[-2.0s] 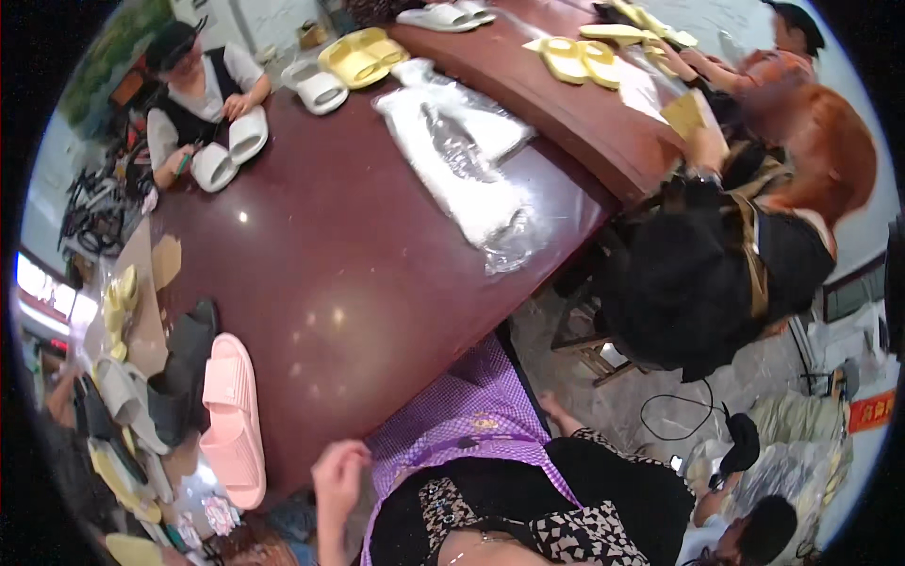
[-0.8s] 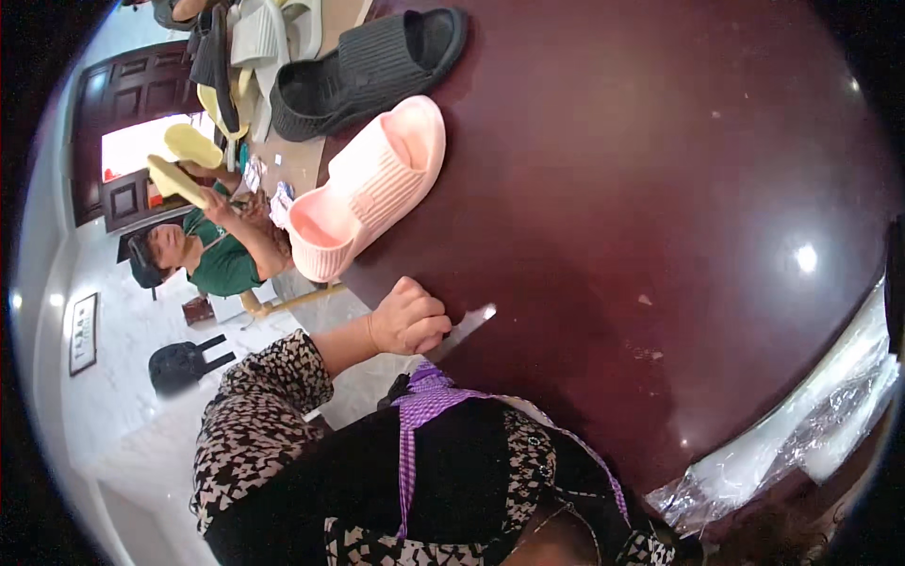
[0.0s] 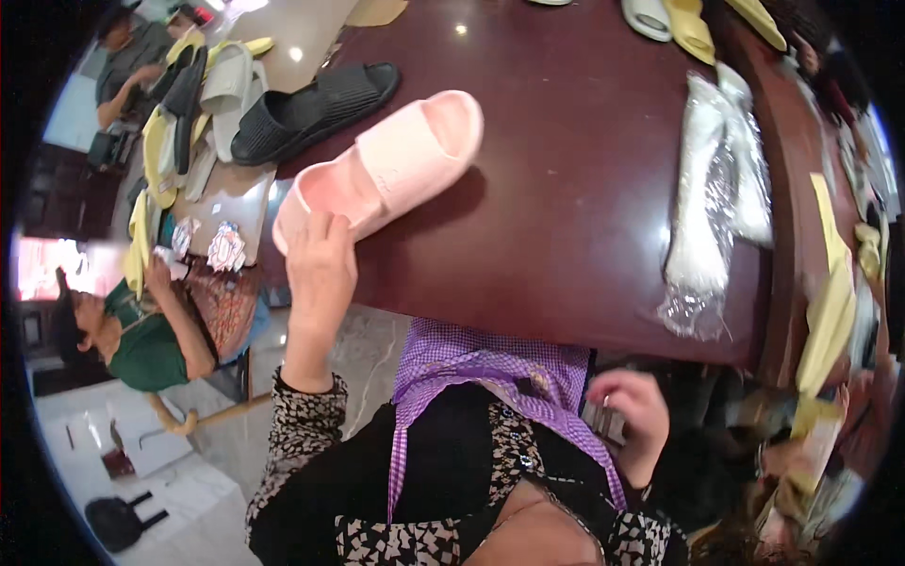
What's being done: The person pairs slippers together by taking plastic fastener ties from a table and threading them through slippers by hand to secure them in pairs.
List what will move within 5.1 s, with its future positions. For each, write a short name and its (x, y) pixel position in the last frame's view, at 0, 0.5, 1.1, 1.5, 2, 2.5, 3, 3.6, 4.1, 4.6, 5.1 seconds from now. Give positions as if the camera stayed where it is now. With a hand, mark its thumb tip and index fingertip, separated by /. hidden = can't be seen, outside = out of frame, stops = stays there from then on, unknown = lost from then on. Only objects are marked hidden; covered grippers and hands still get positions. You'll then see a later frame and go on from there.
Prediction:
pink slipper: (344, 195) (456, 220) (496, 218) (496, 209) stops
pink slipper: (404, 158) (539, 218) (620, 224) (580, 224) (584, 216) stops
thin clear plastic fastener tie: hidden hidden hidden hidden hidden hidden hidden (707, 327) (715, 333) (727, 342) (628, 317)
left hand: (350, 233)/(345, 228) (471, 270)/(476, 266) (447, 239)/(456, 225) (486, 269)/(503, 248) (564, 320)/(589, 304) (580, 330)/(603, 315) (631, 328)/(655, 311) (674, 277)/(709, 256) (674, 275)/(707, 250) (699, 294)/(710, 277) (560, 335)/(565, 338)
right hand: (607, 391)/(595, 381) (616, 228)/(623, 216) (671, 141)/(666, 122) (675, 176)/(678, 163) (713, 313)/(714, 308) (697, 291)/(704, 288) (700, 294)/(702, 295) (718, 335)/(715, 339) (748, 532)/(744, 527) (787, 420)/(773, 419) (769, 278)/(754, 286)

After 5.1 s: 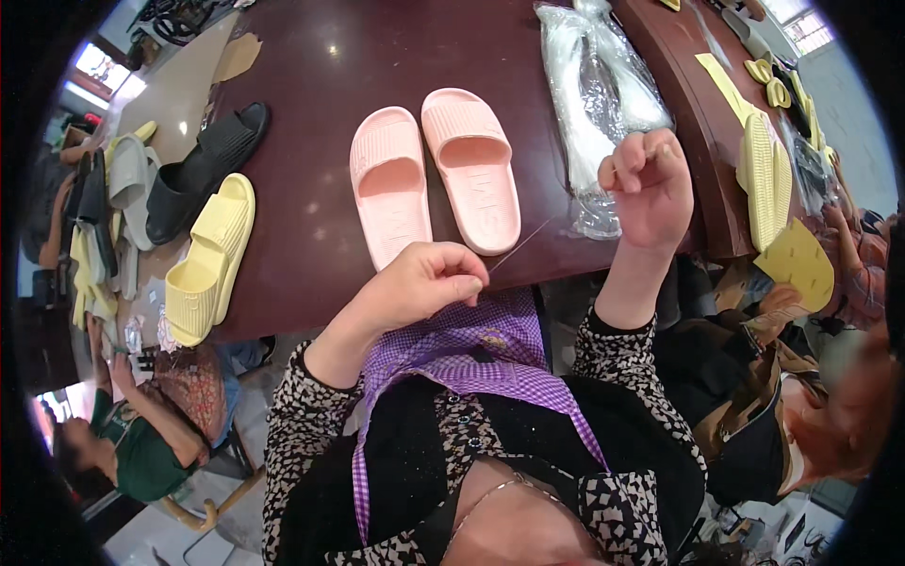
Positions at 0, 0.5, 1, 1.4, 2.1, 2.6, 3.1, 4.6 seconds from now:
pink slipper: (392, 190) (392, 190) (392, 190) (392, 190) (392, 190) (392, 190) (403, 215) (414, 221)
pink slipper: (472, 168) (472, 168) (472, 168) (472, 168) (472, 168) (472, 168) (480, 199) (481, 201)
thin clear plastic fastener tie: (532, 233) (479, 277) (459, 205) (470, 123) (380, 115) (353, 112) (377, 115) (399, 123)
left hand: (477, 277)/(485, 280) (469, 288)/(470, 281) (445, 222)/(440, 220) (437, 190)/(432, 194) (418, 185)/(418, 179) (417, 185)/(418, 174) (367, 116)/(371, 115) (390, 124)/(391, 129)
right hand: (661, 143)/(650, 156) (503, 168)/(497, 174) (502, 165)/(493, 155) (493, 90)/(501, 92) (380, 113)/(384, 103) (368, 121)/(371, 116) (395, 136)/(394, 135) (411, 123)/(415, 126)

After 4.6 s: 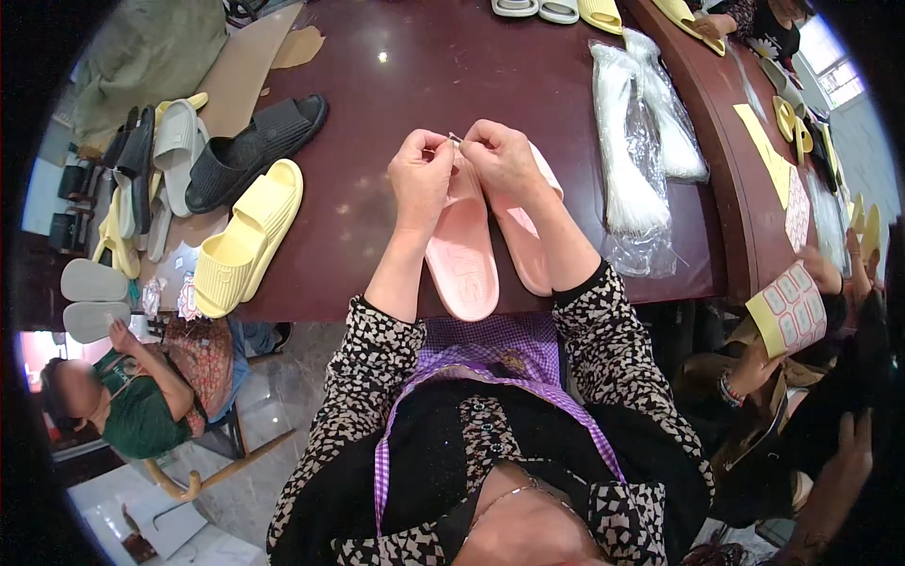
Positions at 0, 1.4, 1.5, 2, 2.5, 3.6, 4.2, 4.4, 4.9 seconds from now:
pink slipper: (458, 236) (465, 221) (477, 221) (756, 158) (779, 193) stops
pink slipper: (525, 226) (528, 196) (532, 192) (782, 161) (794, 194) stops
yellow slipper: (236, 256) (236, 256) (236, 256) (242, 263) (429, 214) (453, 201) (446, 211) stops
yellow slipper: (267, 215) (267, 215) (267, 215) (270, 212) (504, 197) (538, 220) stops
thin clear plastic fastener tie: hidden hidden hidden hidden hidden (665, 245) (635, 277) (627, 273) (608, 270)
left hand: (448, 140)/(447, 145) (350, 225)/(340, 208) (311, 230)/(297, 214) (267, 255)/(266, 248) (454, 249)/(454, 248) (472, 259)/(486, 242) (615, 273)/(630, 263) (617, 263)/(628, 257) (594, 292)/(600, 290)
right hand: (467, 143)/(470, 145) (496, 202)/(508, 203) (505, 193)/(517, 197) (791, 145)/(792, 148) (570, 170)/(573, 151) (666, 247)/(668, 241) (641, 285)/(643, 282) (633, 283)/(630, 282) (601, 187)/(612, 160)

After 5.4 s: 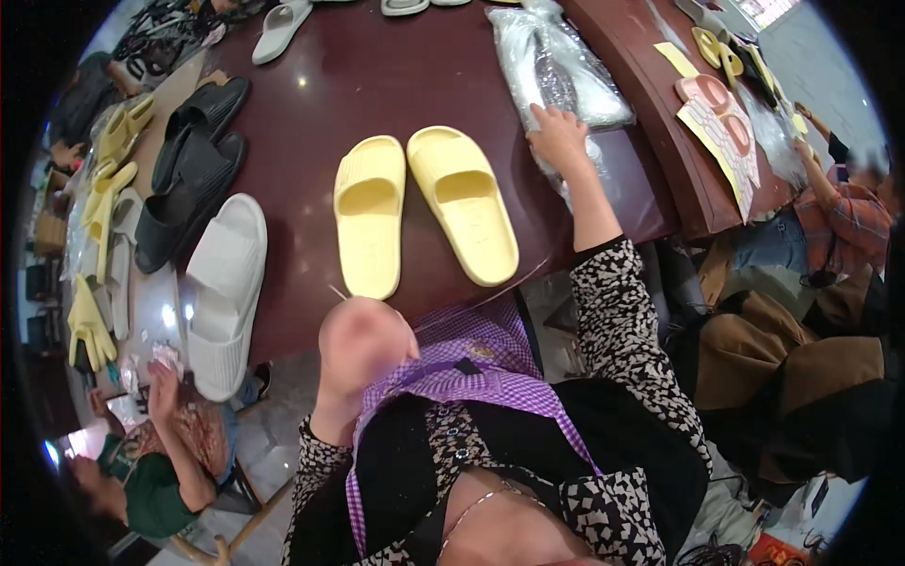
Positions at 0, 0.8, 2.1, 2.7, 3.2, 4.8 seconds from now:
thin clear plastic fastener tie: (460, 310) (443, 236) (488, 303) (435, 226) (430, 204) (365, 130)
left hand: (391, 327)/(394, 325) (423, 240)/(430, 226) (459, 319)/(459, 315) (412, 229)/(408, 229) (405, 211)/(400, 213) (361, 171)/(358, 157)
right hand: (534, 136)/(535, 108) (459, 235)/(459, 241) (528, 253)/(543, 260) (487, 195)/(503, 202) (484, 131)/(500, 140) (376, 133)/(371, 131)

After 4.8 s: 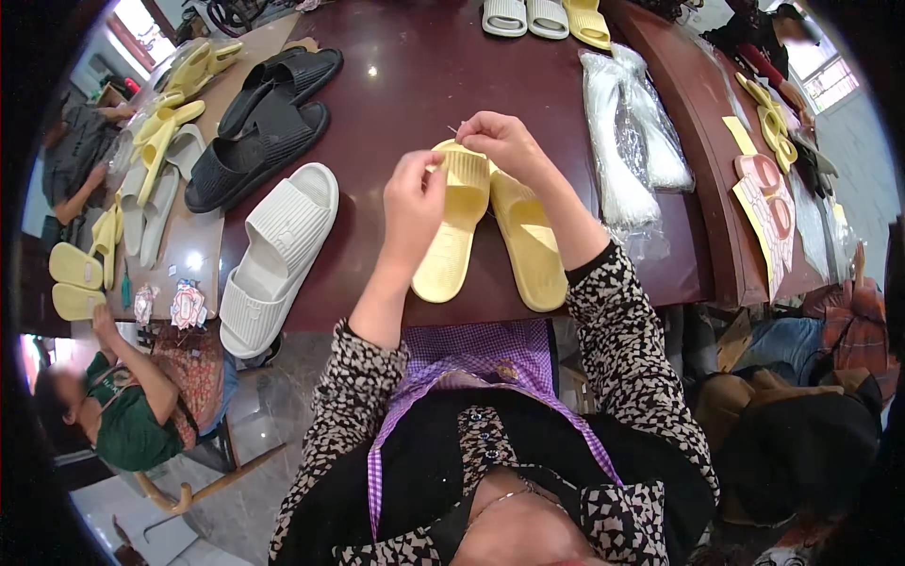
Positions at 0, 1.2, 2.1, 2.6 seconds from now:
yellow slipper: (452, 222) (452, 237) stops
thin clear plastic fastener tie: (455, 136) (482, 149) (482, 162) (472, 155)
left hand: (445, 173)/(444, 160) (471, 150)/(476, 151) (477, 159)/(479, 161) (365, 220)/(352, 199)
right hand: (463, 142)/(459, 138) (497, 148)/(493, 144) (493, 161)/(491, 161) (504, 238)/(505, 211)

